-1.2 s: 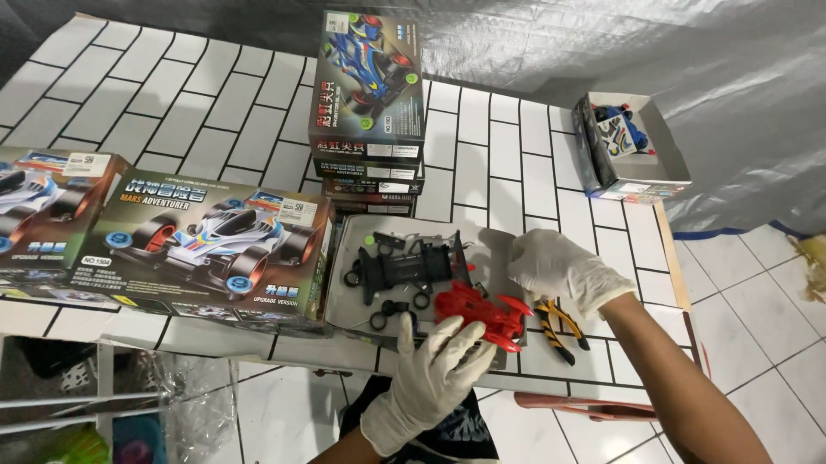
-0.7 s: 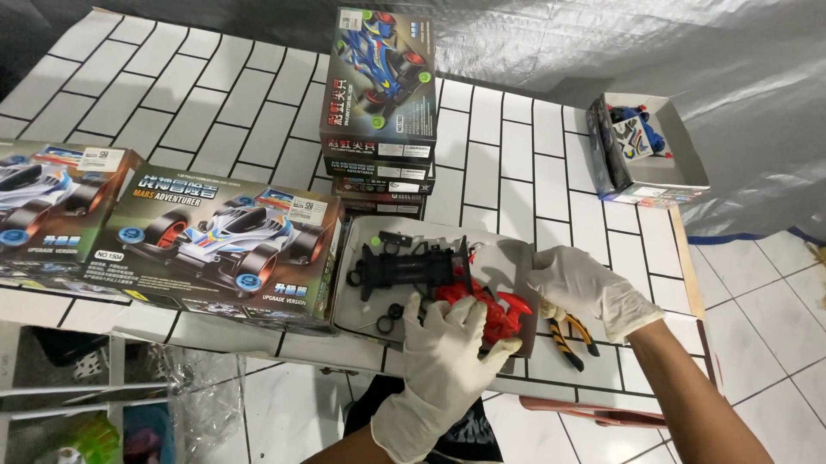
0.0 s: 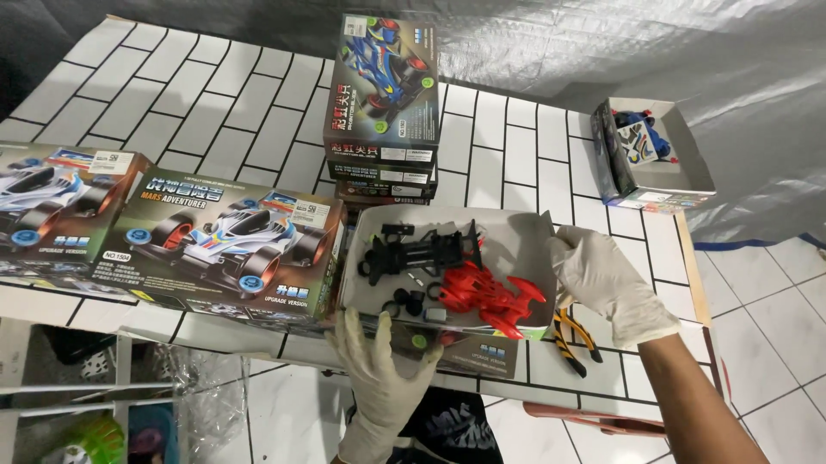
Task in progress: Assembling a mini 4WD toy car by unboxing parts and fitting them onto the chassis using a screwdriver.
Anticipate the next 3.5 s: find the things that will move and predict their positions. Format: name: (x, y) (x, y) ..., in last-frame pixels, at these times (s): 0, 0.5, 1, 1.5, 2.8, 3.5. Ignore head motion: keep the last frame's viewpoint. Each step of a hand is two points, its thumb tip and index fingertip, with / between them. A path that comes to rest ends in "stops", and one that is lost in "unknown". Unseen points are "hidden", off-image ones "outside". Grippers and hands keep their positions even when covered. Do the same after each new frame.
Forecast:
open cardboard box tray with car parts: (447, 273) (439, 277) (478, 260) (462, 322) (401, 316) (431, 297)
box lid printed with a blue car: (458, 351) (444, 346) (437, 342) (430, 231) (476, 282) (676, 181)
left hand: (440, 346)/(385, 316) (564, 385)/(570, 370) (539, 405)/(524, 369) (394, 356)/(396, 373) (401, 332)/(402, 326) (401, 377)/(435, 368)
right hand: (553, 241)/(561, 272) (543, 260)/(552, 276) (611, 221)/(587, 236) (588, 219)/(579, 267) (581, 355)/(585, 322) (636, 244)/(653, 244)

